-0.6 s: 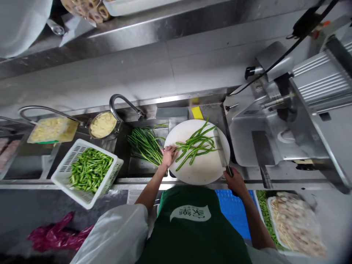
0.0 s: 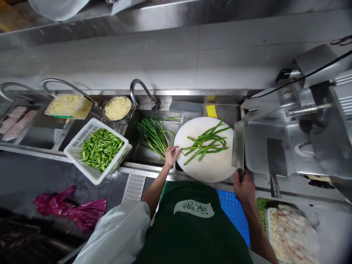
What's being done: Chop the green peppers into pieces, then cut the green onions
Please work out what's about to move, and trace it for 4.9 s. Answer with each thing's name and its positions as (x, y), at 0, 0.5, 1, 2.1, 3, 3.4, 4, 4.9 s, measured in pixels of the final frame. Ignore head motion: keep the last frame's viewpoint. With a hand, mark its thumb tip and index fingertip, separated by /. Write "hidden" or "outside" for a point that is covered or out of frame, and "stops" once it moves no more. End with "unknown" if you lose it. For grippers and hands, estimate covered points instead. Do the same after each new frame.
black-handled cleaver: (239, 150) (185, 139) (185, 138) (193, 137) (243, 165) (237, 160) (232, 158) (233, 157)
right hand: (234, 171)/(235, 174) (186, 158)/(188, 160) (183, 156)/(186, 158) (188, 155)/(192, 156) (239, 188)/(237, 191) (238, 180)/(237, 183) (236, 177)/(235, 180) (236, 177)/(235, 180)

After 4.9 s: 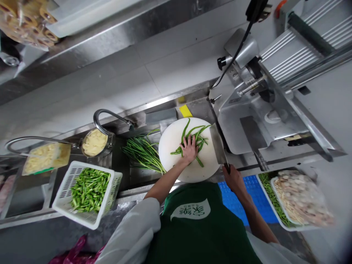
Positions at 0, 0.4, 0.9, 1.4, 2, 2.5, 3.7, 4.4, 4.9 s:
bunch of long green peppers: (193, 142) (192, 146) (194, 147) (200, 147) (191, 141) (193, 141) (192, 142) (192, 138) (194, 141)
left hand: (198, 147)/(195, 137) (185, 127)/(184, 120) (183, 145)/(181, 140) (188, 151)/(178, 145) (185, 155)/(186, 145) (183, 142)/(187, 140) (184, 157)/(184, 155) (186, 147)/(185, 146) (190, 143)/(194, 145)

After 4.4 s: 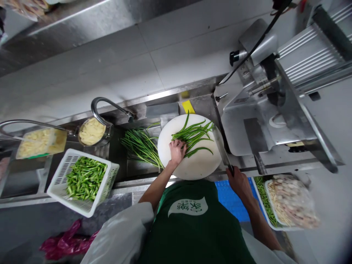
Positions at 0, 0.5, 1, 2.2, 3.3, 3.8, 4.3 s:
black-handled cleaver: (222, 148) (222, 147) (222, 147) (223, 147) (182, 167) (186, 159) (185, 162)
bunch of long green peppers: (193, 136) (195, 138) (197, 137) (192, 144) stops
short green pepper piece: hidden hidden hidden hidden (147, 178) (178, 162) (173, 158)
left hand: (186, 144)/(185, 143) (191, 140)/(194, 142) (200, 144)/(193, 129) (189, 164)/(188, 163) (146, 181)/(148, 178) (177, 164)/(179, 162) (176, 164)/(180, 160)
right hand: (227, 169)/(229, 170) (226, 168)/(228, 171) (226, 169)/(228, 171) (226, 167)/(228, 170) (199, 177)/(201, 180) (197, 170)/(200, 170) (198, 172)/(202, 173)

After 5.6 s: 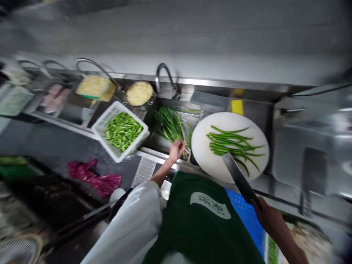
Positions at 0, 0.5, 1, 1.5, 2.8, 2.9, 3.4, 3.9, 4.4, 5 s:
black-handled cleaver: (240, 179) (233, 172) (270, 190) (271, 181) (272, 182) (272, 182) (274, 184) (276, 183) stops
bunch of long green peppers: (232, 145) (232, 145) (236, 146) (237, 149) (236, 148) (234, 148) (236, 150) (239, 151) (237, 150) (240, 153)
short green pepper piece: (183, 146) (136, 130) hidden hidden hidden hidden hidden hidden hidden hidden
left hand: (182, 145)/(182, 146) (141, 128)/(140, 125) (221, 137)/(222, 129) (224, 141)/(224, 131) (224, 127)/(222, 127) (221, 130)/(219, 131) (234, 140)/(234, 135) (234, 151)/(236, 149) (233, 126)/(238, 124) (226, 166)/(236, 148)
right hand: (252, 202)/(253, 206) (248, 195)/(249, 198) (271, 212)/(269, 216) (270, 203)/(267, 207) (270, 203)/(266, 205) (270, 203)/(266, 206) (270, 203)/(267, 207) stops

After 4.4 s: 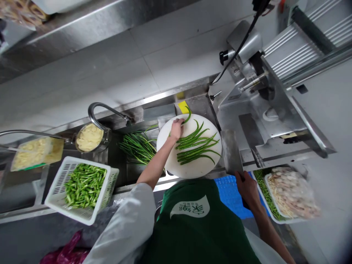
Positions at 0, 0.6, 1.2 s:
black-handled cleaver: (232, 155) (234, 154) (222, 151)
left hand: (182, 127)/(185, 123) (196, 161)/(196, 142) (182, 148)/(177, 139)
right hand: (236, 173)/(236, 178) (237, 173)/(237, 178) (223, 165)/(228, 171)

